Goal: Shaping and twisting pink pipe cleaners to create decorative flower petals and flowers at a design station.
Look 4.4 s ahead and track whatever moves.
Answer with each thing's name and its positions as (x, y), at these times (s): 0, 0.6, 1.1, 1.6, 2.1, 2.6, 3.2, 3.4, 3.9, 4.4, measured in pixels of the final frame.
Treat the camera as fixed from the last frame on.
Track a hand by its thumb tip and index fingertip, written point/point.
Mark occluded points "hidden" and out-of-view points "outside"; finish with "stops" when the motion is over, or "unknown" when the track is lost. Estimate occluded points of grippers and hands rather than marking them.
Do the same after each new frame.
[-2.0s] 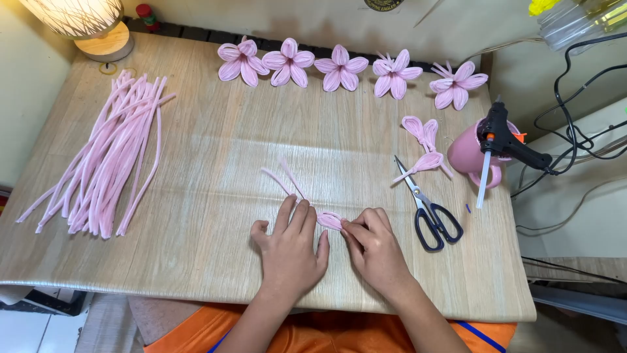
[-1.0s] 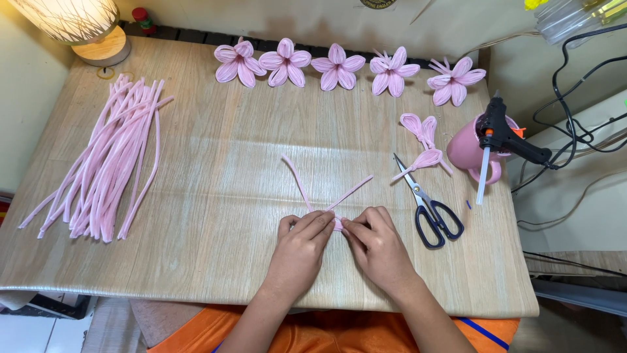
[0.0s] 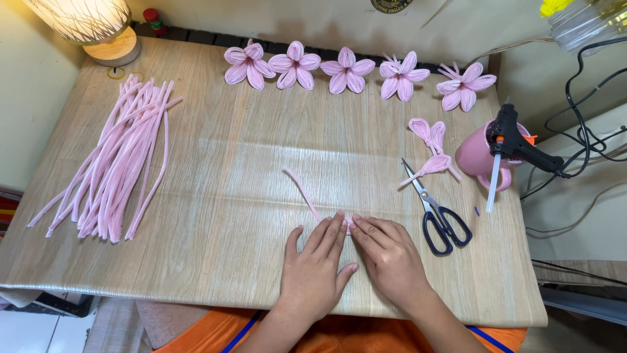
left hand: (358, 264)/(344, 223) (365, 268)/(344, 219) (337, 251)/(332, 223) (323, 244)/(332, 242) (335, 244)/(340, 234) (333, 242)/(344, 229) (334, 242)/(343, 225) (333, 241)/(344, 231) (334, 243)/(344, 229) (353, 258)/(343, 233)

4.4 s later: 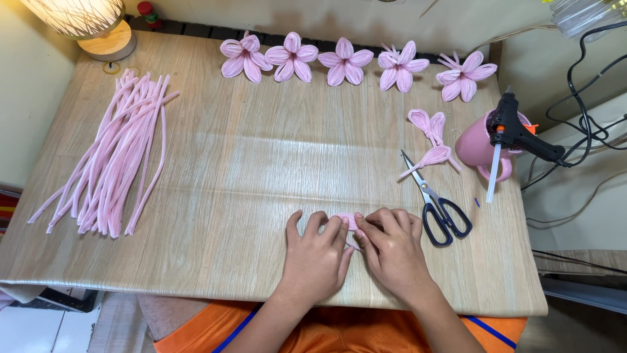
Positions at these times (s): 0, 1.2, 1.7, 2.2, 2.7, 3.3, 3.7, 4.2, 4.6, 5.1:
pink pipe cleaner petal: (349, 222) (352, 223) (345, 232) (342, 250) (344, 228) (346, 226) (344, 228) (341, 222) (329, 208) (344, 207)
left hand: (353, 249)/(343, 225) (353, 232)/(343, 224) (334, 224)/(340, 218) (347, 242)/(351, 260) (348, 223)/(362, 229) (358, 227)/(367, 226) (348, 227)/(360, 226) (348, 223)/(355, 219) (333, 208)/(340, 200) (348, 234)/(346, 207)
right hand: (357, 233)/(353, 218) (363, 230)/(358, 219) (362, 229)/(362, 229) (352, 240)/(354, 235) (349, 218)/(346, 213) (352, 222)/(349, 219) (353, 217)/(352, 222) (349, 224)/(349, 216) (326, 228)/(320, 235) (344, 217)/(340, 229)

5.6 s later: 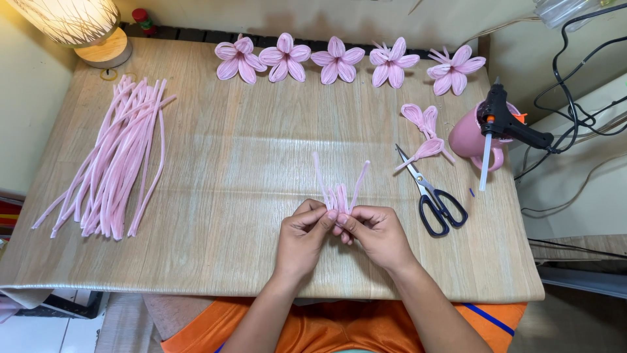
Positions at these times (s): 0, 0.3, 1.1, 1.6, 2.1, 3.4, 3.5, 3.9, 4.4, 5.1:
pink pipe cleaner petal: (337, 201) (336, 204) (342, 198) (342, 217) (334, 207) (333, 206) (334, 206) (336, 207) (334, 207) (339, 213)
left hand: (335, 212)/(339, 208) (341, 210)/(348, 205) (344, 197)/(350, 188) (350, 207)/(356, 209) (336, 208)/(342, 210) (325, 233)/(336, 220) (326, 239)/(338, 222) (348, 253)/(344, 215) (348, 253)/(344, 211) (353, 249)/(338, 200)
right hand: (337, 214)/(335, 228) (333, 223)/(333, 235) (343, 205)/(345, 183) (343, 206)/(337, 210) (364, 196)/(387, 158) (348, 205)/(343, 202) (347, 206)/(345, 202) (347, 226)/(346, 209) (340, 233)/(343, 202) (353, 229)/(343, 203)

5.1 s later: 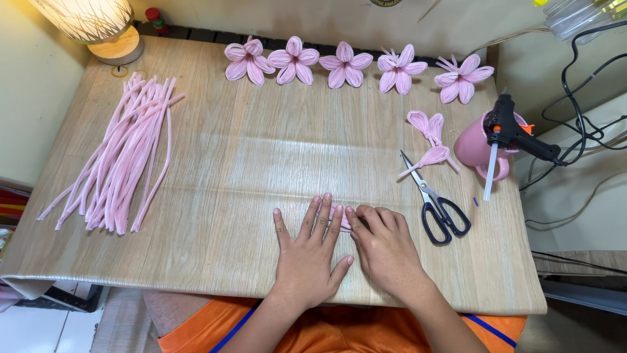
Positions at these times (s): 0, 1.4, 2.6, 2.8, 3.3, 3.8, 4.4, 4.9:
left hand: (355, 254)/(342, 205) (364, 257)/(338, 201) (371, 277)/(348, 211) (375, 277)/(347, 209) (373, 275)/(347, 209) (375, 273)/(348, 208) (373, 271)/(346, 207) (336, 228)/(340, 210)
right hand: (355, 234)/(347, 208) (346, 224)/(341, 197) (354, 237)/(349, 217) (352, 234)/(351, 210) (363, 226)/(352, 213) (365, 224)/(363, 221) (352, 220)/(350, 212) (350, 222)/(352, 225)

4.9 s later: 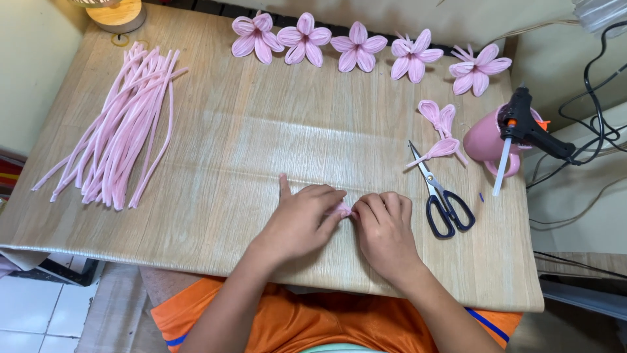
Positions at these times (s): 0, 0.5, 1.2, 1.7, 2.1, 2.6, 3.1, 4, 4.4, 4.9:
pink pipe cleaner petal: (344, 210) (341, 234) (356, 245) (357, 200) (366, 218) (354, 181) (360, 203) (353, 205) (355, 209) (361, 190)
left hand: (341, 216)/(345, 198) (348, 225)/(352, 243) (355, 240)/(353, 256) (359, 202)/(366, 207) (360, 223)/(354, 233) (348, 186)/(356, 187) (361, 207)/(365, 218) (355, 213)/(366, 213) (358, 212)/(367, 211) (346, 196)/(354, 191)
right hand: (355, 211)/(356, 214) (357, 221)/(362, 221) (363, 232)/(369, 234) (365, 198)/(360, 202) (373, 210)/(373, 212) (355, 185)/(354, 184) (360, 196)/(357, 199) (350, 203)/(348, 202) (361, 201)/(358, 203) (357, 190)/(357, 192)

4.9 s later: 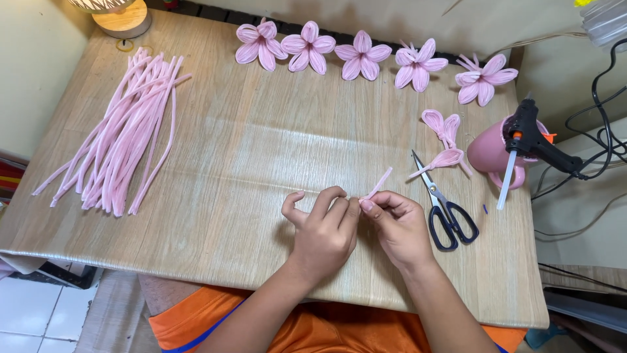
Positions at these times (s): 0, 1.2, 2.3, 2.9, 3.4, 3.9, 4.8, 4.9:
pink pipe cleaner petal: (363, 201) (369, 205) (351, 195) (370, 211) (370, 203) (354, 204) (369, 214) (372, 216)
left hand: (349, 207)/(357, 202) (354, 213)/(361, 208) (360, 204)/(380, 203) (357, 220)/(370, 236) (365, 215)/(370, 234) (351, 209)/(365, 218) (365, 225)/(374, 235) (363, 225)/(366, 244)
right hand: (360, 201)/(359, 202) (364, 208)/(365, 214) (364, 221)/(363, 219) (357, 214)/(346, 207) (387, 192)/(373, 170) (359, 208)/(344, 186) (357, 229)/(351, 188) (357, 222)/(345, 219)

